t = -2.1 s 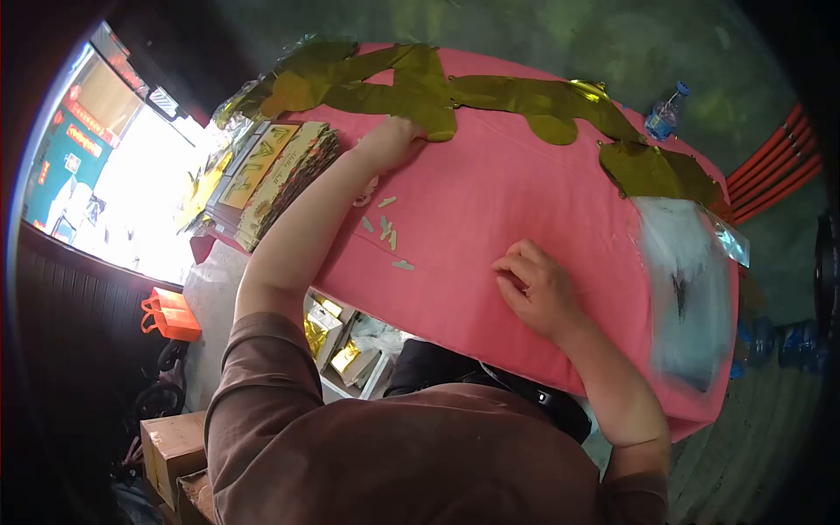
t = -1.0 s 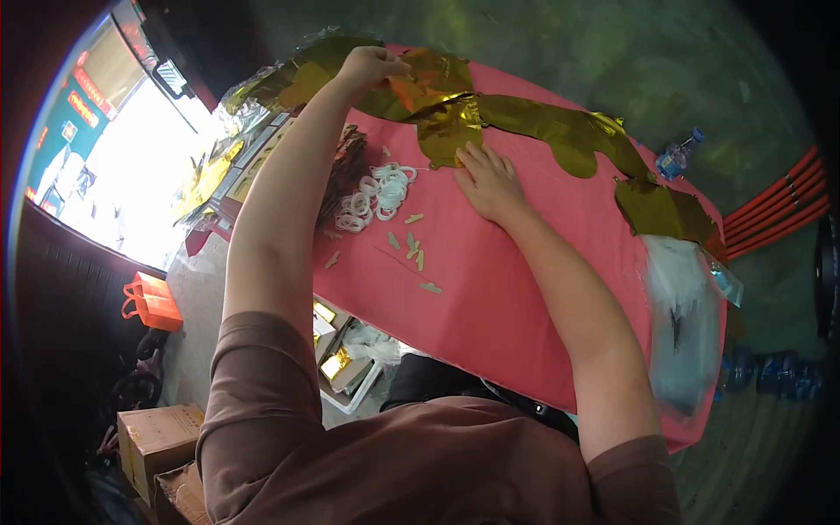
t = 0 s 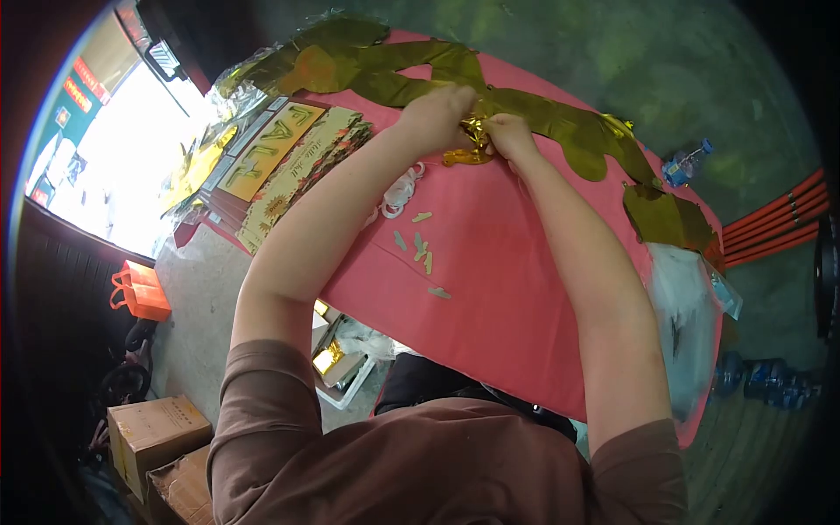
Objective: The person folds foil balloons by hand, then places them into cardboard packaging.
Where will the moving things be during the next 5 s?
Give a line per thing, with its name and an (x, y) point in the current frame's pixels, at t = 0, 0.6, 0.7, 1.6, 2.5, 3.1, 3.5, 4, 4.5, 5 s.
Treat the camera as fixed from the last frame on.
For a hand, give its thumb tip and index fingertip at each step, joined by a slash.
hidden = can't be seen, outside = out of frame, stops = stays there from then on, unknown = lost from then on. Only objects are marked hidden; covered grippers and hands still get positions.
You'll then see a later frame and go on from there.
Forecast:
gold foil letter A balloon: (427, 85) (424, 85) (429, 82) (512, 66) (518, 281) (515, 272) stops
gold foil letter F balloon: (572, 129) (572, 129) (572, 129) (572, 129) (572, 129) (572, 129) (572, 129) (569, 124) (571, 123) (593, 113)
left hand: (470, 121)/(454, 103) (472, 124)/(471, 119) (472, 124)/(468, 121) (428, 47)/(406, 42) (512, 267)/(540, 221) (513, 240)/(533, 204) stops
right hand: (481, 123)/(480, 133) (492, 91)/(489, 96) (489, 87)/(488, 91) (756, 215)/(747, 200) (648, 341)/(641, 337) (548, 165)/(549, 162) (507, 127)/(513, 119) (515, 115)/(523, 116) (524, 113)/(532, 121) (616, 109)/(619, 112)

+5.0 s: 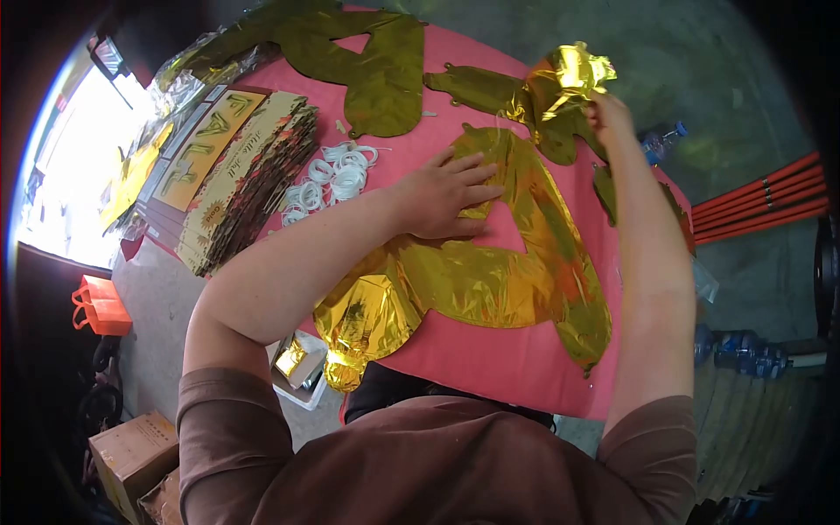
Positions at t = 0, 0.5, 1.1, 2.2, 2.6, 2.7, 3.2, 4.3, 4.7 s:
gold foil letter F balloon: (562, 92) (670, 78) (716, 161) (494, 234) (479, 241) stops
left hand: (480, 229)/(499, 188) (481, 228)/(501, 188) (479, 220)/(495, 180) (444, 120)/(434, 116) (553, 153)/(540, 149) (583, 269)/(578, 257) (498, 235)/(510, 197) (475, 229)/(492, 185) unknown

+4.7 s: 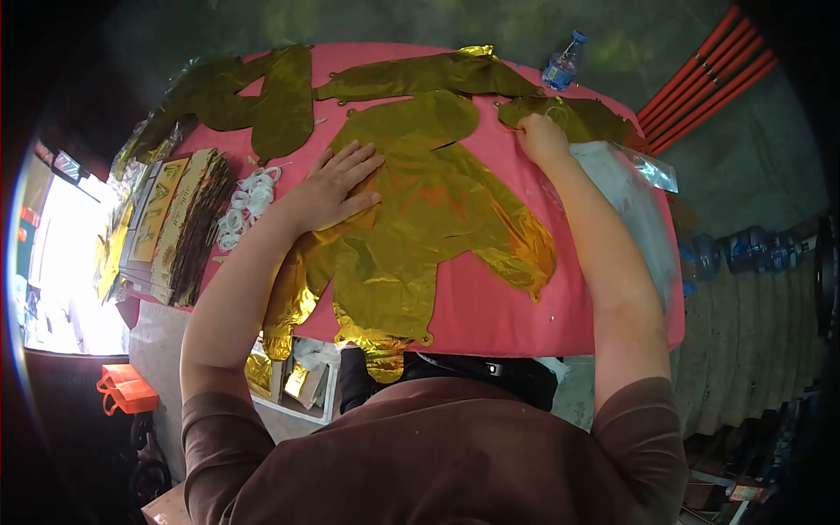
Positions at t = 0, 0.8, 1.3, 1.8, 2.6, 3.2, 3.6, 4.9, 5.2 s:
right hand: (514, 134)/(520, 133) (525, 113)/(531, 123) (517, 122)/(532, 131) (512, 126)/(520, 113) (522, 112)/(532, 126) (510, 128)/(511, 126) (508, 125)/(515, 124) (498, 111)/(506, 109) (503, 104)/(511, 106)

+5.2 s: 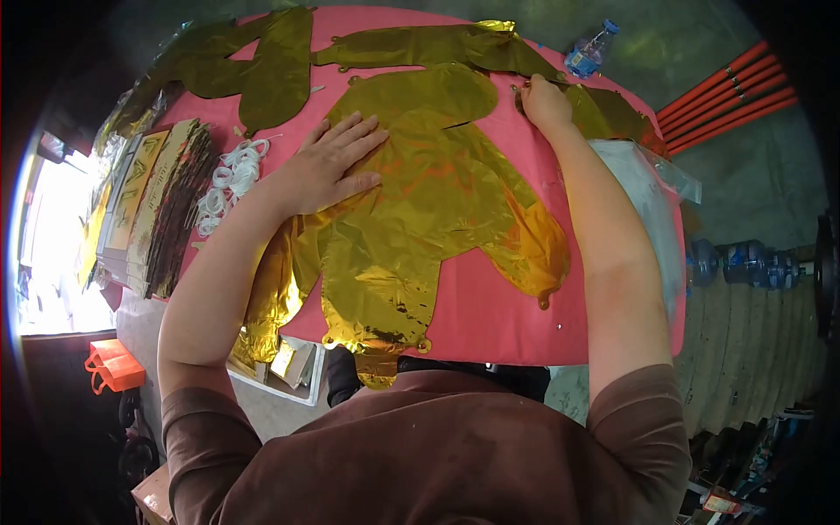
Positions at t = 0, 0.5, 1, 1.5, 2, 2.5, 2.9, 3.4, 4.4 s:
gold foil letter L balloon: (595, 112) (598, 114) (598, 112) (598, 112) (585, 104) (678, 100) (752, 82) outside (401, 242)
right hand: (523, 85)/(531, 88) (539, 81)/(545, 89) (544, 126)/(552, 122) (549, 137)/(542, 120) (586, 95)/(586, 94) (736, 99)/(734, 98) unknown

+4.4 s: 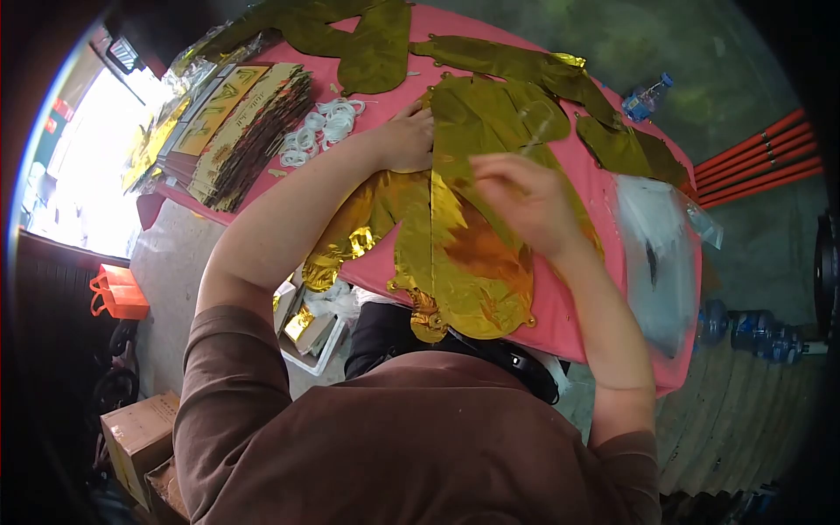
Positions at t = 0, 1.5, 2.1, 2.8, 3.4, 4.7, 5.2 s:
gold foil letter A balloon: (440, 217) (440, 217) (440, 217) (440, 217) (440, 217) (460, 199) (464, 195)
gold foil letter F balloon: (423, 223) (423, 223) (423, 223) (423, 223) (423, 223) (423, 223) (539, 193)
gold foil letter L balloon: (479, 210) (463, 197) stops
left hand: (441, 159)/(461, 129) (424, 161)/(439, 130) (419, 154)/(438, 115) (423, 143)/(436, 114) (425, 131)/(433, 107) (499, 127)/(511, 115) (498, 128)/(513, 116)

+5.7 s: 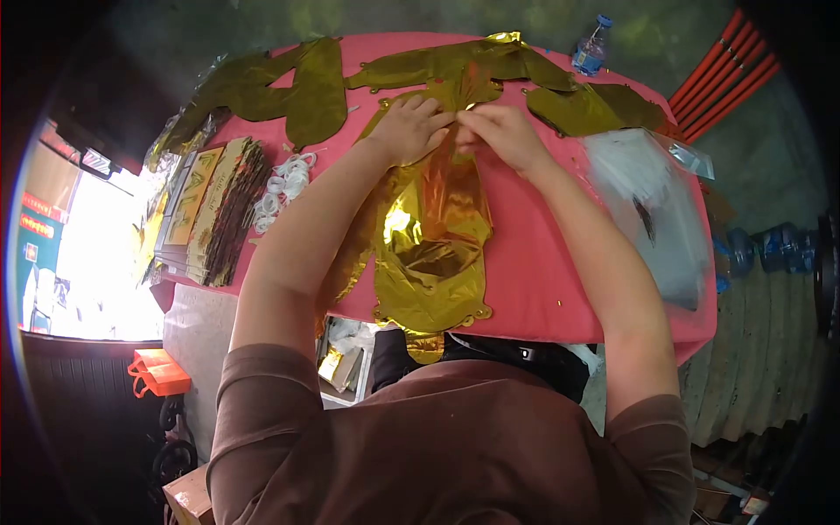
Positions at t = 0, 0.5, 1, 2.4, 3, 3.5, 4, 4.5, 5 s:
left hand: (443, 135)/(448, 116) (418, 138)/(427, 124) (421, 123)/(439, 101) (427, 125)/(435, 107) (450, 110)/(456, 97) (444, 109)/(452, 96) (446, 112)/(448, 96) (448, 115)/(450, 97) (437, 91)/(436, 75)
right hand: (459, 118)/(455, 130) (421, 118)/(423, 106) (463, 183)/(469, 147) (448, 197)/(460, 151) (449, 198)/(461, 153) unknown

